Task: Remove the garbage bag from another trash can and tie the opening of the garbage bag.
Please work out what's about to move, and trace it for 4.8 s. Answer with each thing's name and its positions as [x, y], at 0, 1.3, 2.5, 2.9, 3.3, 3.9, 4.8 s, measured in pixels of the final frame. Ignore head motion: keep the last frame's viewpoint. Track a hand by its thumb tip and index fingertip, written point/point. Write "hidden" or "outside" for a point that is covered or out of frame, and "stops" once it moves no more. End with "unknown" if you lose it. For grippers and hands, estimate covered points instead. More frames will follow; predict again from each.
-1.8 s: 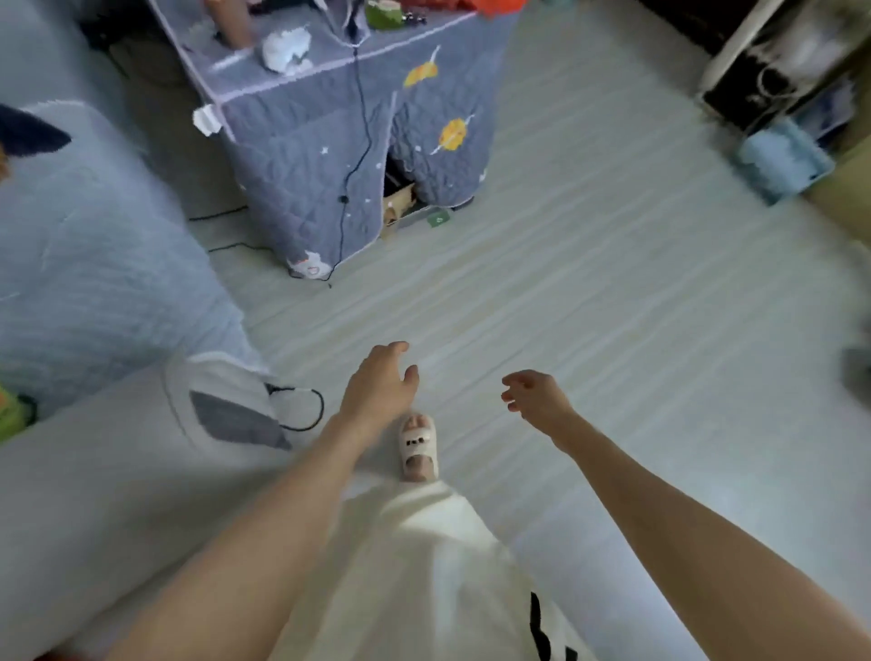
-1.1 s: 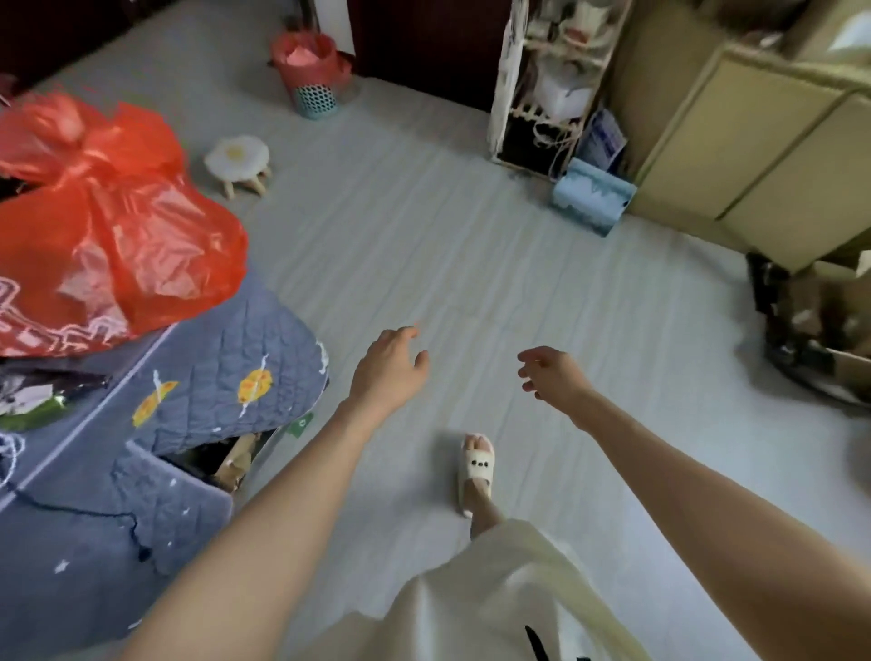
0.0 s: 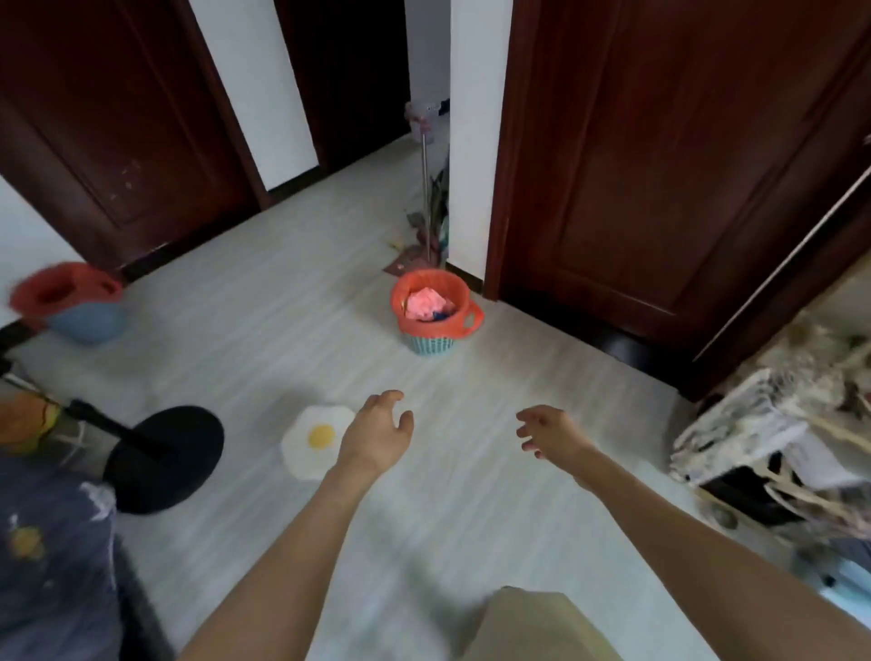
red plastic garbage bag: [431, 304] [428, 297] [432, 300] [432, 306] [428, 310] [422, 322] [428, 293]
left hand: [405, 413]/[397, 394] [408, 252]/[410, 247] [419, 263]/[421, 256] [419, 265]/[422, 262] [410, 270]/[413, 264] [395, 287]/[395, 274] [400, 270]/[401, 265]
right hand: [531, 422]/[515, 421] [448, 270]/[459, 267] [457, 271]/[455, 268] [452, 275]/[453, 271] [456, 280]/[460, 270] [450, 301]/[456, 303] [446, 285]/[459, 280]

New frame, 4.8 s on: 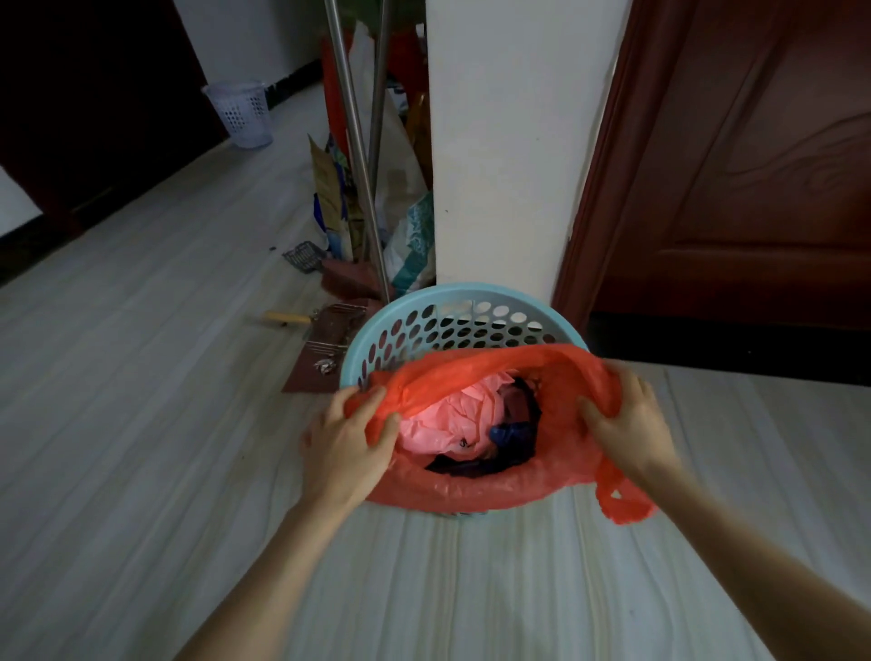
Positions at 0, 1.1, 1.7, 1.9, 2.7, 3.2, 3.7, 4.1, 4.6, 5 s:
red plastic garbage bag: [487, 429] [547, 152] outside outside outside outside outside outside outside outside
left hand: [400, 413]/[381, 384] outside outside outside outside outside outside outside outside [813, 509]/[857, 535]
right hand: [580, 399]/[606, 362] outside unknown

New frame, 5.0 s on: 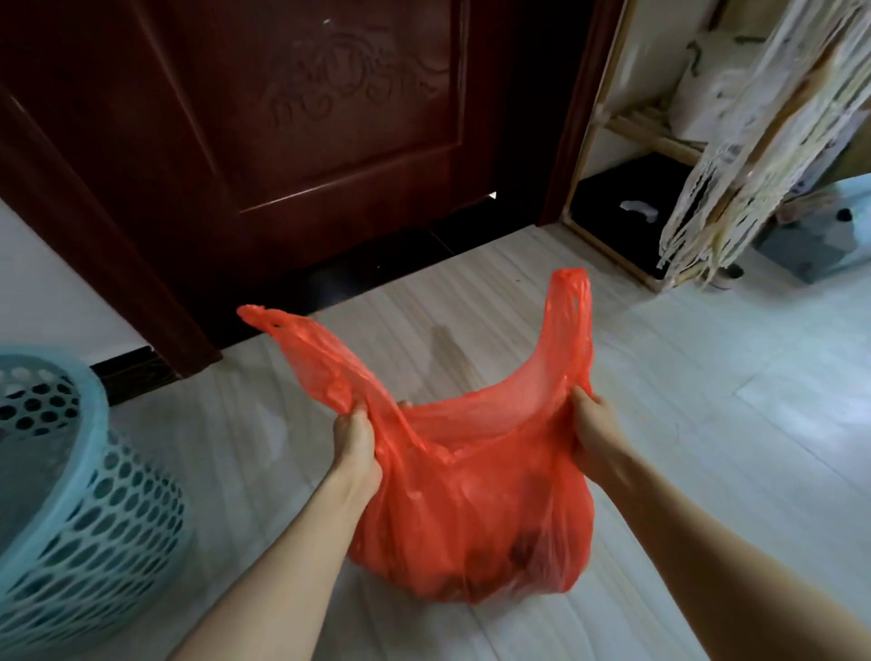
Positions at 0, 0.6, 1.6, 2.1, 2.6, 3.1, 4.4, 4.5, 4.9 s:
red plastic garbage bag: [472, 491] [473, 490] [468, 488] [467, 486] [460, 493] [457, 496] [467, 492] [468, 493] [458, 465]
left hand: [362, 391]/[391, 392] [411, 405]/[420, 405] [412, 391]/[424, 404] [419, 409]/[425, 413] [430, 403]/[432, 407] [463, 438]/[460, 417] [402, 387]/[412, 402] [393, 400]/[398, 414] [347, 443]/[360, 444]
right hand: [563, 390]/[541, 396] [514, 380]/[511, 386] [514, 388]/[512, 400] [507, 400]/[493, 388] [484, 399]/[476, 396] [468, 405]/[470, 393] [490, 407]/[472, 402] [511, 414]/[491, 406] [554, 444]/[537, 433]

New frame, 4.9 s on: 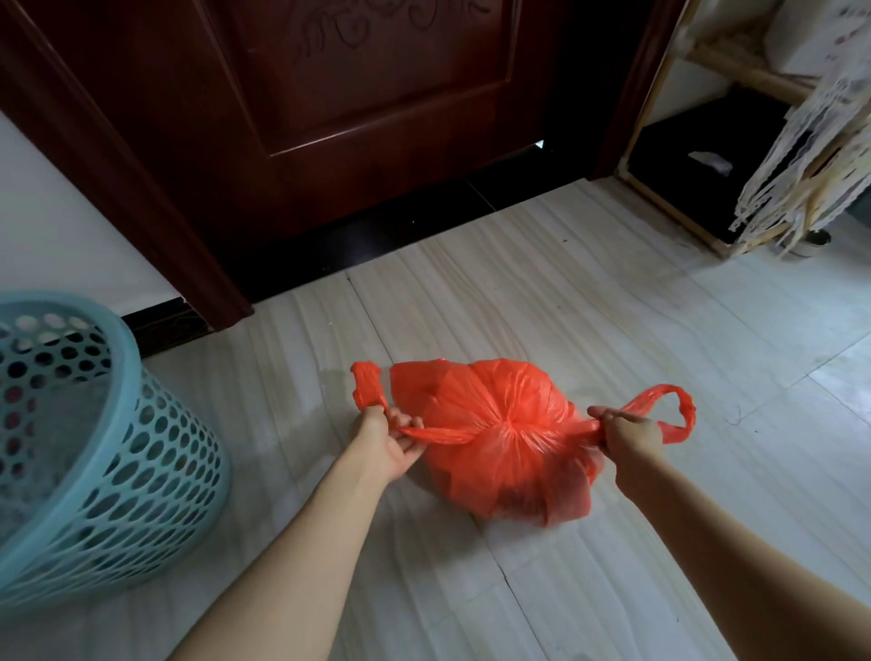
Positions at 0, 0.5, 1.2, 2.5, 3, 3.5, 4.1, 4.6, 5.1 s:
red plastic garbage bag: [501, 439] [509, 447] [476, 458] [491, 413] [475, 430] [465, 473] [473, 452] [472, 456] [464, 459]
left hand: [384, 409]/[399, 412] [469, 404]/[468, 395] [541, 443]/[474, 378] [463, 380]/[474, 373] [480, 427]/[489, 425] [453, 435]/[487, 405] [452, 386]/[457, 380] [448, 381]/[460, 386] [425, 371]/[437, 388]
right hand: [607, 422]/[587, 408] [575, 423]/[566, 397] [586, 403]/[596, 394] [540, 464]/[520, 456] [622, 416]/[598, 408] [524, 438]/[522, 437] [509, 477]/[521, 471] [475, 421]/[466, 406] [474, 412]/[495, 429]

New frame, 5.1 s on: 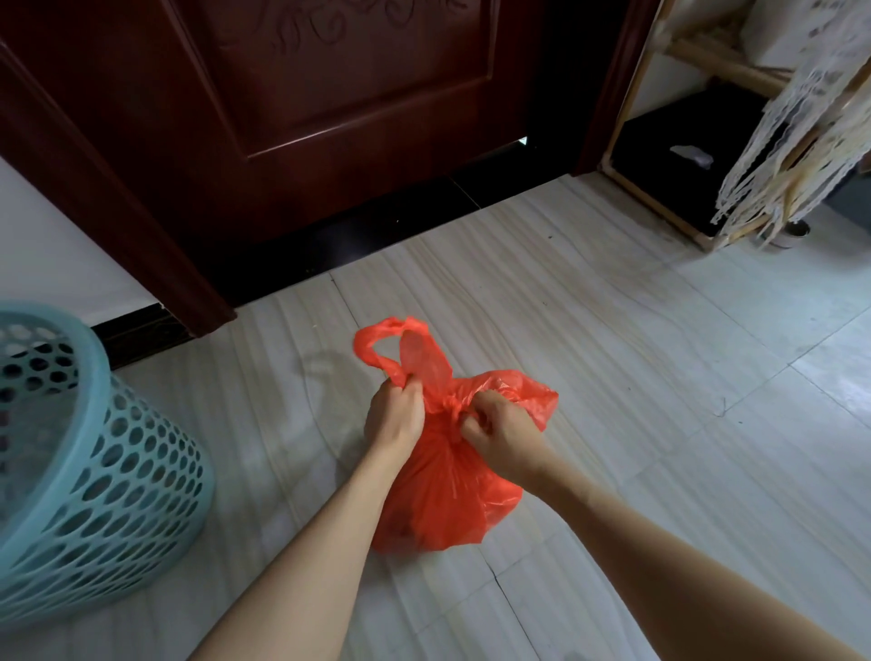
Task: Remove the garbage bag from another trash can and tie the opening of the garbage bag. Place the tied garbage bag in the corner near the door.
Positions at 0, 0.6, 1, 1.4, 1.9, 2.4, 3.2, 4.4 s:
red plastic garbage bag: [449, 461] [455, 471] [673, 384] outside hidden hidden hidden hidden
left hand: [409, 372]/[421, 389] [388, 366]/[379, 387] [688, 230]/[646, 281] unknown
right hand: [457, 413]/[479, 429] [512, 417]/[522, 429] outside unknown

